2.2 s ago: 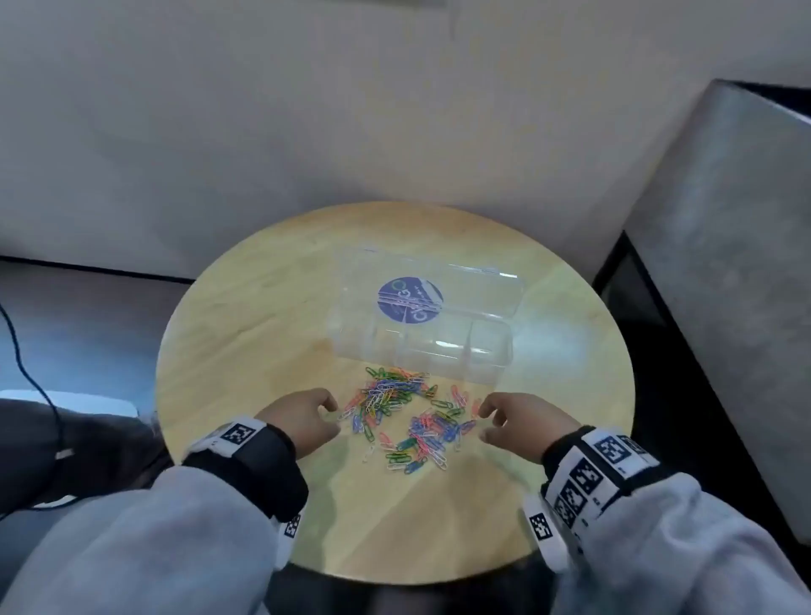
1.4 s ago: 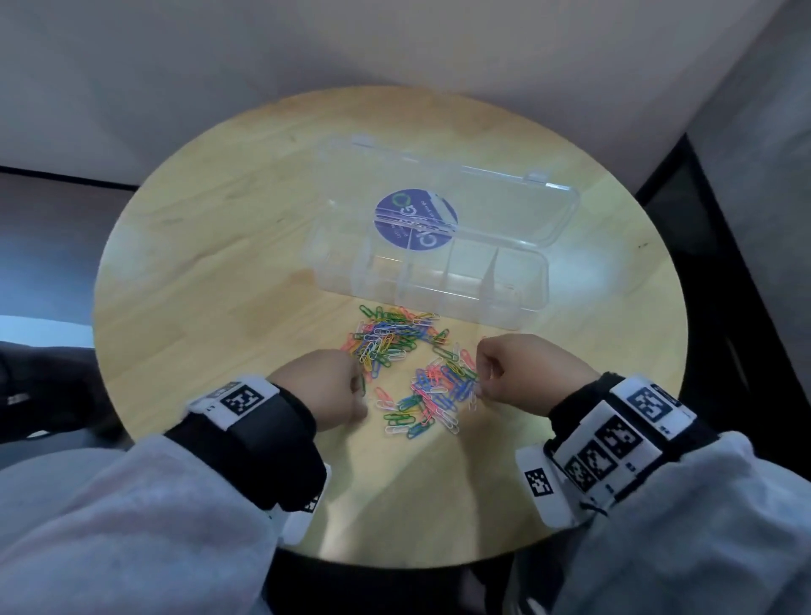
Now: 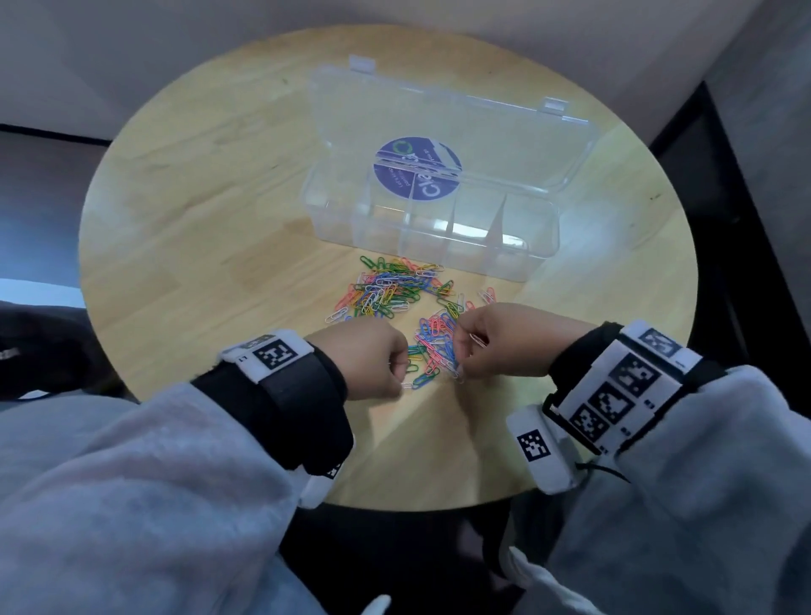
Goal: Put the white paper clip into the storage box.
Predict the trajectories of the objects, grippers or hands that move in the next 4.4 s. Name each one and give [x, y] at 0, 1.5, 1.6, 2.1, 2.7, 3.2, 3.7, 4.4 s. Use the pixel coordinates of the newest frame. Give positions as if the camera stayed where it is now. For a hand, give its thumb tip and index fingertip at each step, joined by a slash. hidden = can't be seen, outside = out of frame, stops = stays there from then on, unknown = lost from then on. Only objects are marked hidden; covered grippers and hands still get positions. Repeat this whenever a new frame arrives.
bunch of white paper clips: [478, 339] hidden hidden hidden hidden hidden [511, 308] hidden
left hand: [398, 377]/[399, 379] [391, 353]/[391, 345] [391, 350]/[396, 342] [386, 354]/[375, 352] [378, 291]/[381, 293] [390, 296]/[371, 292] [425, 338]/[423, 329] [419, 346]/[422, 339]
right hand: [461, 368]/[464, 365] [451, 377]/[455, 379] [457, 377]/[455, 383] [457, 373]/[452, 378] [443, 379]/[449, 376] [465, 353]/[475, 344] [501, 295]/[491, 307] [455, 343]/[435, 339]

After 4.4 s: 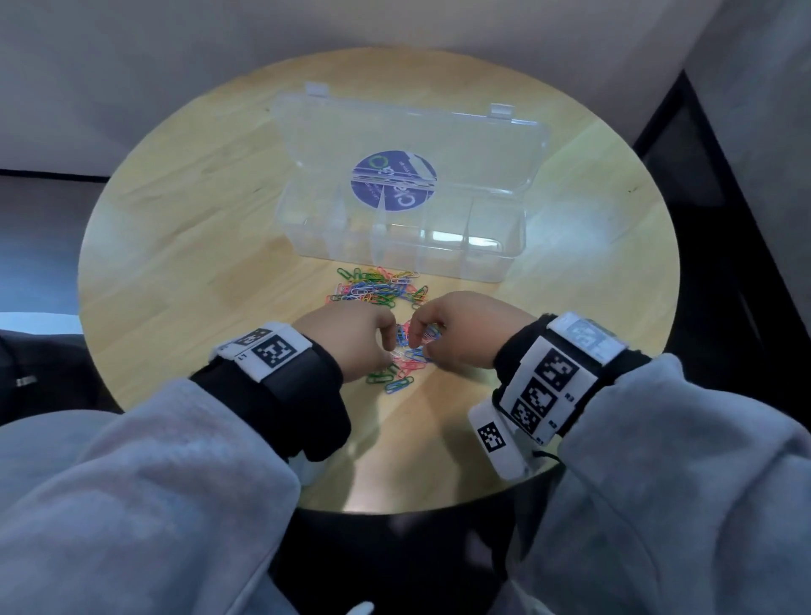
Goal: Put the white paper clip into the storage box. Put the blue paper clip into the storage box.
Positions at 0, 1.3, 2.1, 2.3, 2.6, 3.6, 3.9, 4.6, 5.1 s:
bunch of white paper clips: hidden hidden [387, 259] [421, 225] [462, 210] [478, 242] stops
bunch of white paper clips: hidden hidden [506, 239] [527, 225] [520, 214] [486, 245] stops
left hand: [392, 351]/[394, 344] [392, 359]/[391, 347] [398, 243]/[389, 234] [442, 202]/[443, 189] [480, 184]/[496, 177] [384, 322]/[392, 314] [394, 326]/[391, 319] [399, 333]/[397, 330] [403, 295]/[395, 294]
right hand: [427, 346]/[408, 343] [433, 343]/[439, 339] [506, 220]/[492, 216] [527, 199]/[514, 196] [539, 190]/[536, 180] [489, 299]/[482, 305] [465, 333]/[463, 327] [469, 324]/[473, 328] [465, 328]/[453, 322]

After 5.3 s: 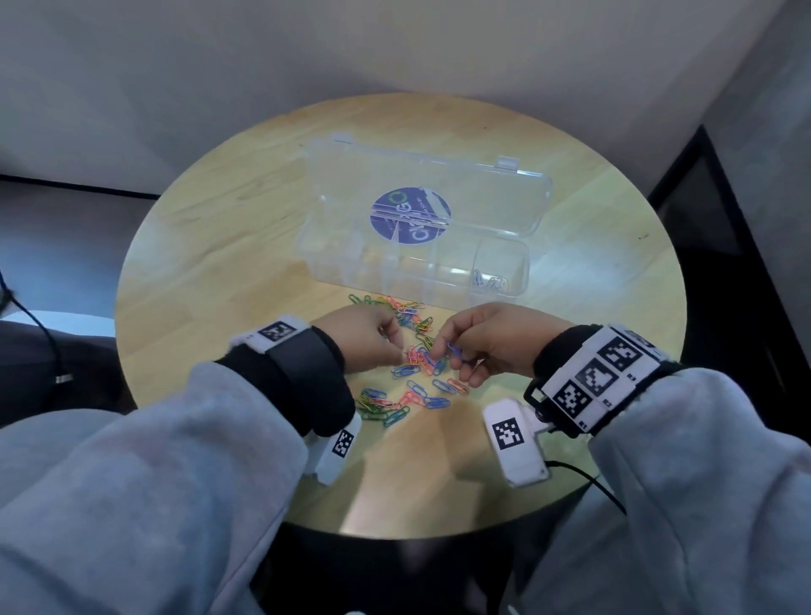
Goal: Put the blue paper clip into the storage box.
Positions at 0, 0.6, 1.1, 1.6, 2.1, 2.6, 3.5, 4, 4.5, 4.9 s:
bunch of blue paper clips: [455, 351] hidden hidden hidden [466, 346] [488, 360] hidden hidden hidden hidden
left hand: [407, 353]/[403, 346] [412, 368]/[411, 358] [400, 360]/[395, 361] [379, 337]/[367, 327] [367, 389]/[376, 384] [377, 398]/[373, 394] [407, 347]/[389, 338] [405, 375]/[415, 372] [407, 386]/[406, 377] [407, 395]/[406, 393]
right hand: [466, 356]/[437, 358] [436, 402]/[440, 372] [447, 398]/[442, 399] [448, 397]/[445, 393] [457, 340]/[440, 337] [456, 341]/[458, 347] [450, 370]/[432, 358] [453, 377]/[433, 373] [438, 372]/[469, 370] [454, 378]/[454, 382]

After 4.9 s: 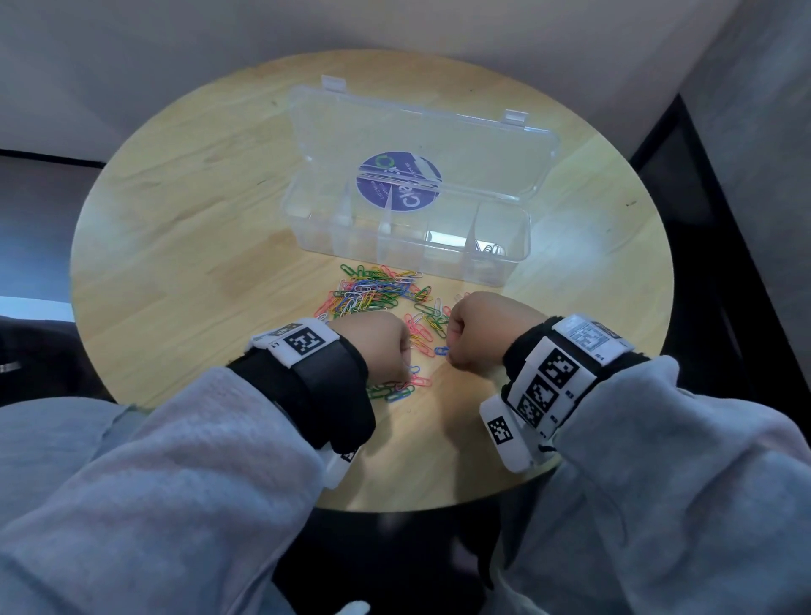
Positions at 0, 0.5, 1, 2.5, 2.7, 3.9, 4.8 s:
bunch of blue paper clips: hidden hidden [362, 357] hidden hidden hidden [384, 235]
bunch of blue paper clips: hidden hidden hidden [472, 339] [473, 340] [473, 330] [469, 240]
left hand: [411, 366]/[409, 365] [389, 335]/[383, 330] [374, 351]/[393, 355] [393, 387]/[390, 384] [381, 379]/[378, 376] [400, 382]/[410, 380] [420, 217]/[426, 212]
right hand: [457, 347]/[457, 352] [454, 354]/[447, 343] [452, 373]/[449, 373] [445, 339]/[445, 334] [443, 339]/[448, 333] [459, 329]/[448, 324] [484, 220]/[462, 210]

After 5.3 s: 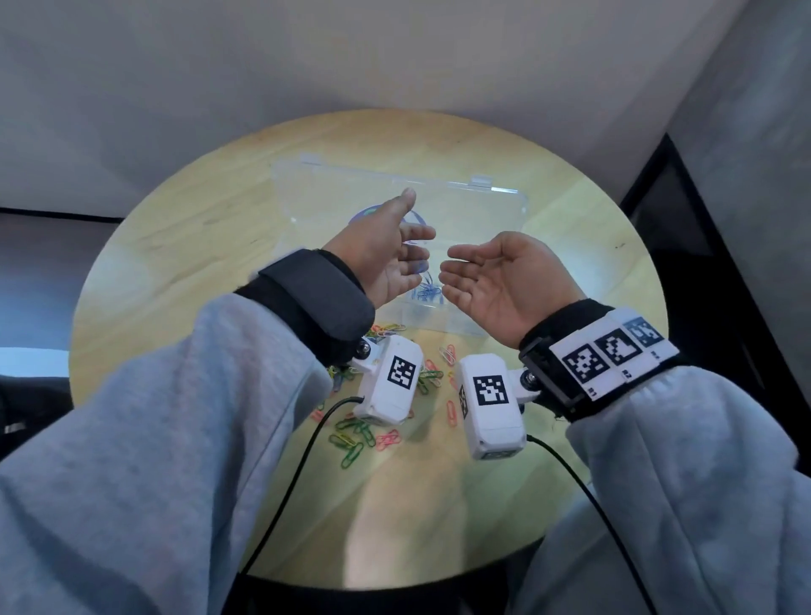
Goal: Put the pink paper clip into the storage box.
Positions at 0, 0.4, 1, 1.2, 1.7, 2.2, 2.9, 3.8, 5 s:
bunch of pink paper clips: hidden hidden hidden hidden hidden [402, 385] [376, 388] hidden hidden
left hand: [414, 193]/[443, 237] [425, 334]/[424, 332] [415, 404]/[421, 379] [417, 407]/[416, 389] [417, 400]/[412, 387] [402, 386]/[402, 383] [373, 402]/[389, 395] [374, 434]/[380, 429] [386, 434]/[375, 437]
right hand: [470, 249]/[441, 246] [456, 296]/[456, 297] [451, 415]/[468, 378] [452, 407]/[456, 387] [448, 405]/[455, 395] [454, 396]/[459, 388] [455, 436]/[454, 414] [456, 424]/[458, 426] [441, 366]/[454, 370]

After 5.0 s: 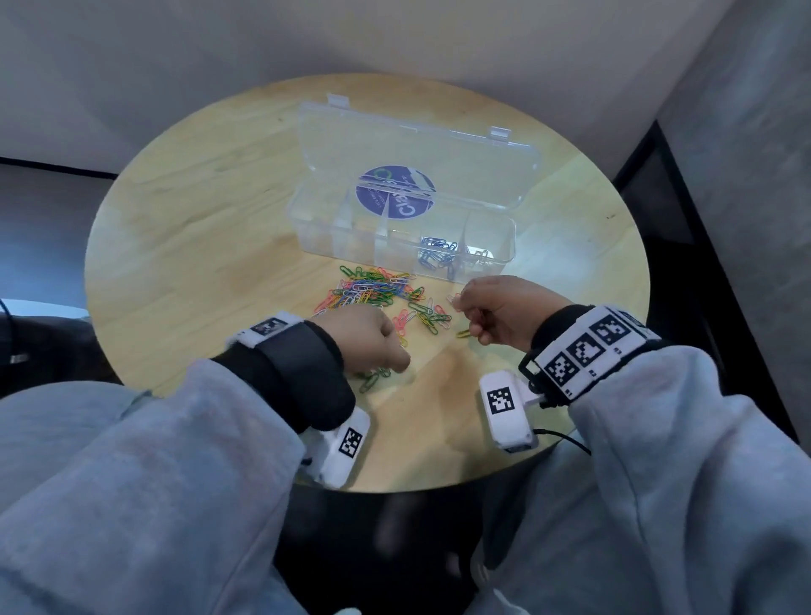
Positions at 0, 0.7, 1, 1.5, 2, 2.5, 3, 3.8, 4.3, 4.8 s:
bunch of pink paper clips: hidden hidden hidden hidden hidden [323, 285] [341, 321] [346, 329] [349, 320] [352, 309]
bunch of pink paper clips: hidden hidden hidden hidden hidden [423, 299] hidden hidden [427, 299] [471, 284]
left hand: [403, 363]/[393, 363] [355, 290]/[344, 285] [366, 337]/[371, 330] [376, 348]/[373, 347] [342, 280]/[339, 269] [343, 261]/[359, 273] [344, 344]/[347, 333] [351, 343]/[351, 337] [345, 341]/[345, 339] [371, 301]/[360, 286]
right hand: [453, 306]/[467, 306] [388, 306]/[413, 305] [400, 319]/[416, 316] [403, 328]/[412, 323] [405, 303]/[413, 291] [407, 286]/[403, 290] [405, 310]/[404, 310] [410, 341]/[416, 341] [436, 305]/[418, 303] [437, 262]/[453, 275]

